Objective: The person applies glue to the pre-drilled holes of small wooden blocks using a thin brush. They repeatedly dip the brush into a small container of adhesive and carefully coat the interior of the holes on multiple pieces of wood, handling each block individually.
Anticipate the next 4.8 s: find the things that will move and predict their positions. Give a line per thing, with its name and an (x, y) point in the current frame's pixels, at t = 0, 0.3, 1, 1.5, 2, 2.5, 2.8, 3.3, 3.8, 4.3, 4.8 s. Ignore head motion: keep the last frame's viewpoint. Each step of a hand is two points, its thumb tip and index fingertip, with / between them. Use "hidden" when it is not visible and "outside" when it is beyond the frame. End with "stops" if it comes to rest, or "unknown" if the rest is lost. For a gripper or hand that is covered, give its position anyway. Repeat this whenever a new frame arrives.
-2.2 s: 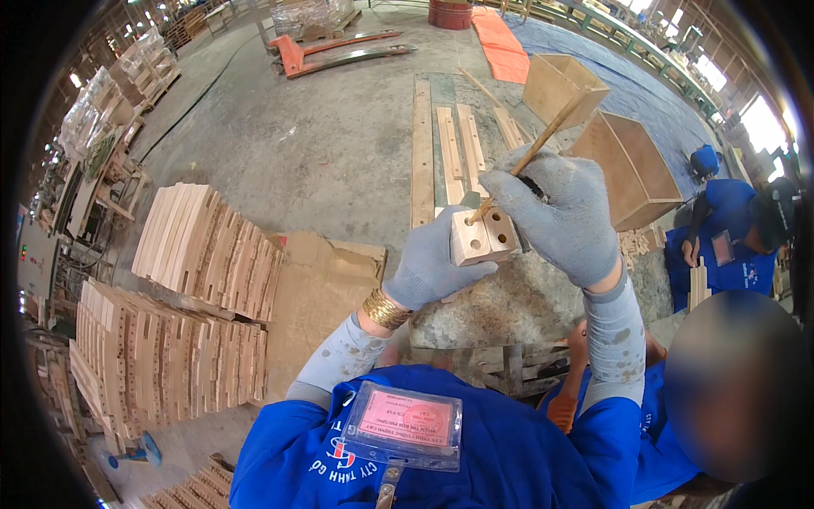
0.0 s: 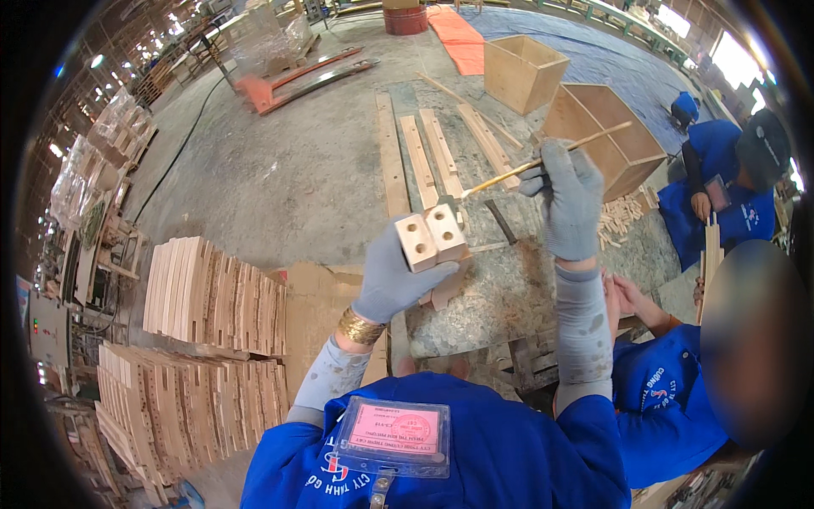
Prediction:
thin wooden glue brush: (544, 159) (520, 166) (501, 170) (533, 242) (517, 234) (489, 246) (481, 249) (472, 248) (475, 260) (498, 233) (497, 254)
bundle of drilled wooden pieces: (431, 244) (447, 241) (450, 243) (432, 238) (420, 187) (360, 251) (339, 274) (333, 288) (339, 271) (354, 260) (353, 262)
left hand: (455, 268)/(428, 222) (466, 262)/(439, 220) (471, 264)/(445, 220) (455, 252)/(424, 210) (366, 205)/(345, 142) (346, 275)/(361, 235) (311, 264)/(323, 243) (296, 271)/(306, 250) (301, 257)/(311, 242) (314, 241)/(327, 235) (311, 247)/(329, 240)
right hand: (547, 149)/(532, 157) (484, 179)/(482, 181) (476, 217)/(464, 199) (500, 274)/(522, 243) (444, 274)/(521, 209) (474, 236)/(470, 219) (469, 243)/(468, 264) (464, 242)/(459, 257) (477, 252)/(468, 253) (504, 224)/(488, 232) (495, 249)/(486, 246)

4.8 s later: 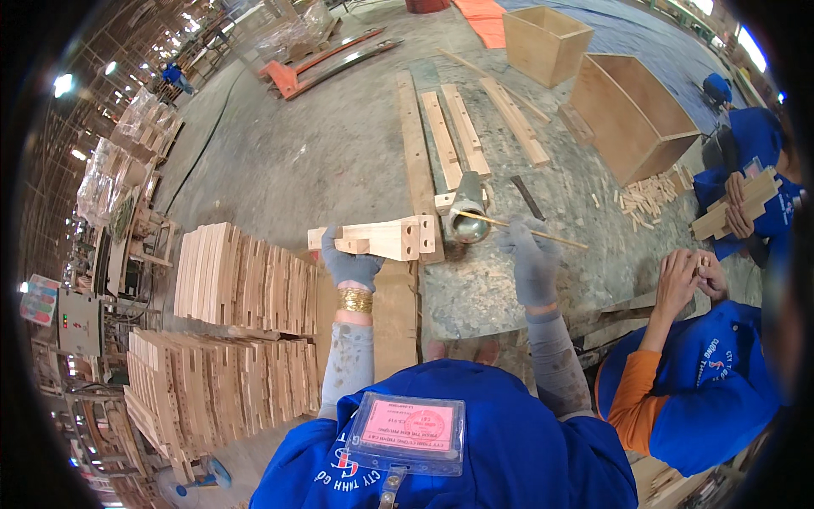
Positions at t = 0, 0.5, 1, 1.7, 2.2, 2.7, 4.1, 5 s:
thin wooden glue brush: (523, 230) (514, 233) (511, 234) (521, 219) (501, 225) (507, 228) (495, 232) (510, 228)
left hand: (333, 225)/(352, 217) (338, 217)/(359, 210) (337, 212)/(357, 205) (327, 214)/(343, 207) (319, 224)/(334, 218) (327, 222)/(339, 217) (324, 218)/(341, 212) (336, 218)/(353, 212)
right hand: (520, 225)/(511, 222) (505, 233)/(497, 236) (483, 231)/(486, 229) (505, 215)/(502, 217) (490, 225)/(489, 229) (509, 224)/(498, 227) (488, 227)/(490, 227) (511, 223)/(501, 221)

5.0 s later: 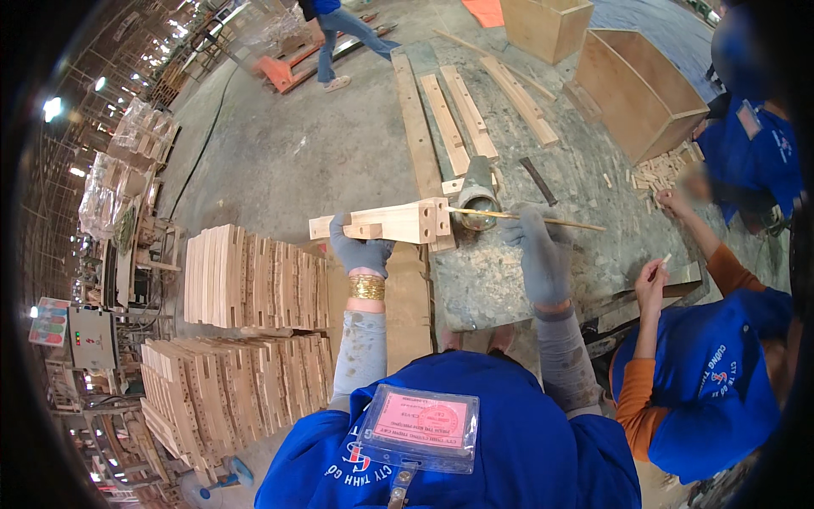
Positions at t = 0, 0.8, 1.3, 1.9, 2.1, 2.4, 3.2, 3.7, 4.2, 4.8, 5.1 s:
thin wooden glue brush: (525, 218) (532, 234) (526, 219) (510, 221) (512, 222) (523, 220) (525, 248) (613, 251) (597, 254) (593, 223) (528, 171)
bundle of drilled wooden pieces: (384, 224) (394, 221) (386, 224) (380, 224) (379, 225) (384, 223) (397, 215) (428, 198) (594, 181) (601, 187) (601, 187)
left hand: (341, 214)/(358, 206) (348, 206)/(372, 198) (339, 213)/(358, 205) (332, 218)/(350, 210) (329, 218)/(351, 209) (340, 214)/(361, 207) (352, 204)/(374, 195) (397, 179)/(416, 167) (592, 189)/(598, 195) (530, 149)/(526, 139) (457, 162)/(471, 151)
right hand: (527, 212)/(516, 211) (507, 228)/(502, 223) (512, 214)/(509, 216) (500, 216)/(497, 216) (508, 214)/(498, 218) (523, 214)/(511, 214) (501, 245)/(495, 239) (600, 260)/(604, 239) (578, 249)/(603, 217) (583, 224)/(597, 200) (522, 176)/(526, 153)

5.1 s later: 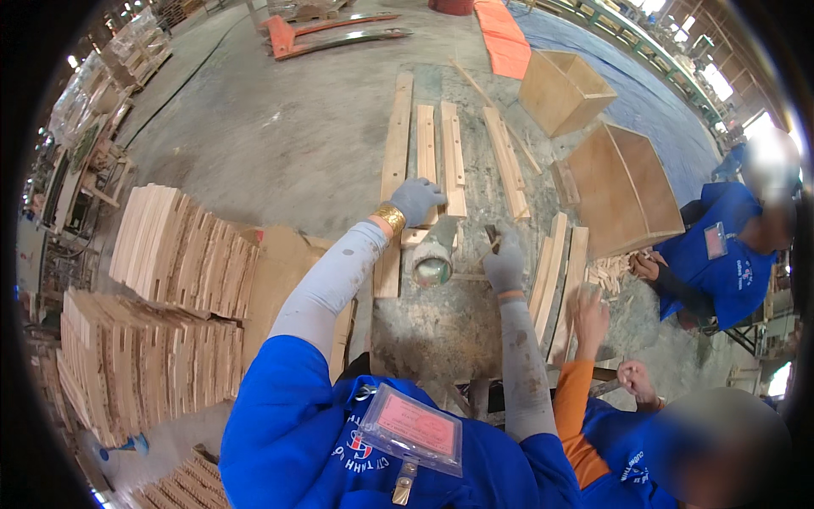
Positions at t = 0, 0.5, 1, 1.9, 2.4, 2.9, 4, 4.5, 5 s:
thin wooden glue brush: (493, 242) (472, 197) (517, 146) (555, 129) (546, 142) (506, 268) (459, 296) (471, 295) (461, 294)
pair of drilled wooden pieces: (440, 157) (446, 161) (466, 147) (511, 149) (501, 148) (477, 146) (455, 149) stops
left hand: (426, 209)/(443, 201) (433, 212)/(440, 214) (463, 173)/(473, 149) (516, 153)/(508, 114) (516, 142)/(501, 99) (487, 136)/(483, 103) (473, 155)/(464, 115) (467, 163)/(459, 125) (469, 168)/(460, 128)
right hand: (486, 245)/(498, 224) (453, 210)/(468, 183) (507, 154)/(525, 141) (529, 127)/(544, 114) (530, 133)/(536, 115) (492, 262)/(492, 258) (460, 293)/(453, 285) (475, 286)/(465, 285) (468, 286)/(459, 290)

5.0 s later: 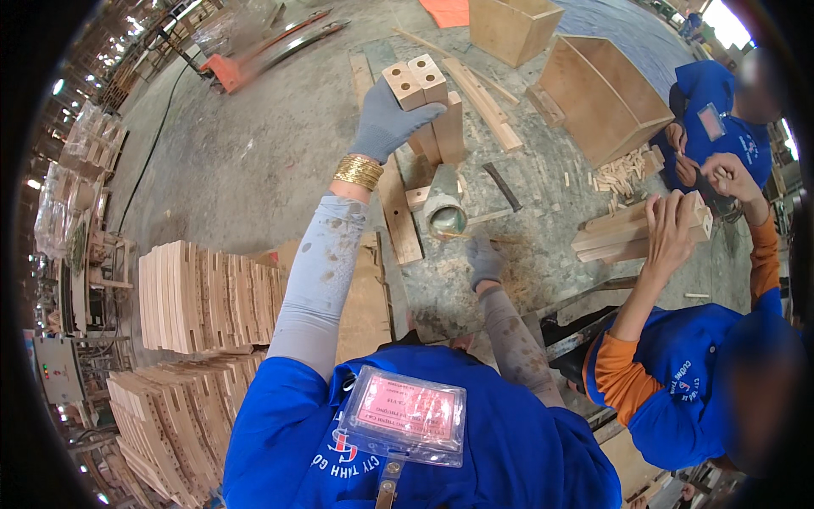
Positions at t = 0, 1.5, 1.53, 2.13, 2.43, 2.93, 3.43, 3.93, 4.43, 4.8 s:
thin wooden glue brush: (481, 238) (508, 17) (508, 17) (494, 19) (510, 7) (532, 29) (501, 42) (513, 34) (503, 189) (467, 212)
pair of drilled wooden pieces: (425, 108) (460, 119) (460, 119) (460, 118) (458, 116) stops
left hand: (443, 110)/(421, 78) (483, 130)/(458, 97) (483, 129)/(458, 97) (484, 125)/(461, 93) (484, 127)/(461, 92) (481, 124)/(455, 90) unknown
right hand: (484, 228)/(477, 235) (479, 29)/(506, 40) (478, 29)/(506, 42) (472, 32)/(492, 40) (485, 17)/(506, 33) (505, 37)/(518, 45) (479, 57)/(498, 62) (489, 50)/(507, 57) (477, 196)/(486, 203) (453, 213)/(460, 219)

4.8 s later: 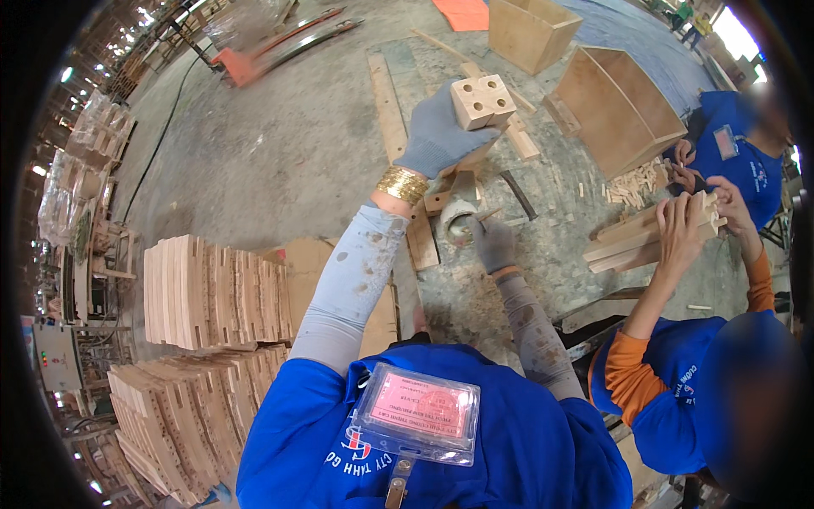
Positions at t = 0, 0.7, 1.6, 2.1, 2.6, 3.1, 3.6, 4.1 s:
thin wooden glue brush: (483, 219) (527, 213) (513, 36) (506, 24) (560, 168) (489, 226) (512, 222) (580, 58)
right hand: (470, 219)/(475, 226) (534, 205)/(521, 212) (481, 53)/(498, 59) (476, 41)/(503, 53) (540, 167)/(535, 171) (470, 226)/(470, 227) (510, 215)/(499, 223) (549, 55)/(546, 58)

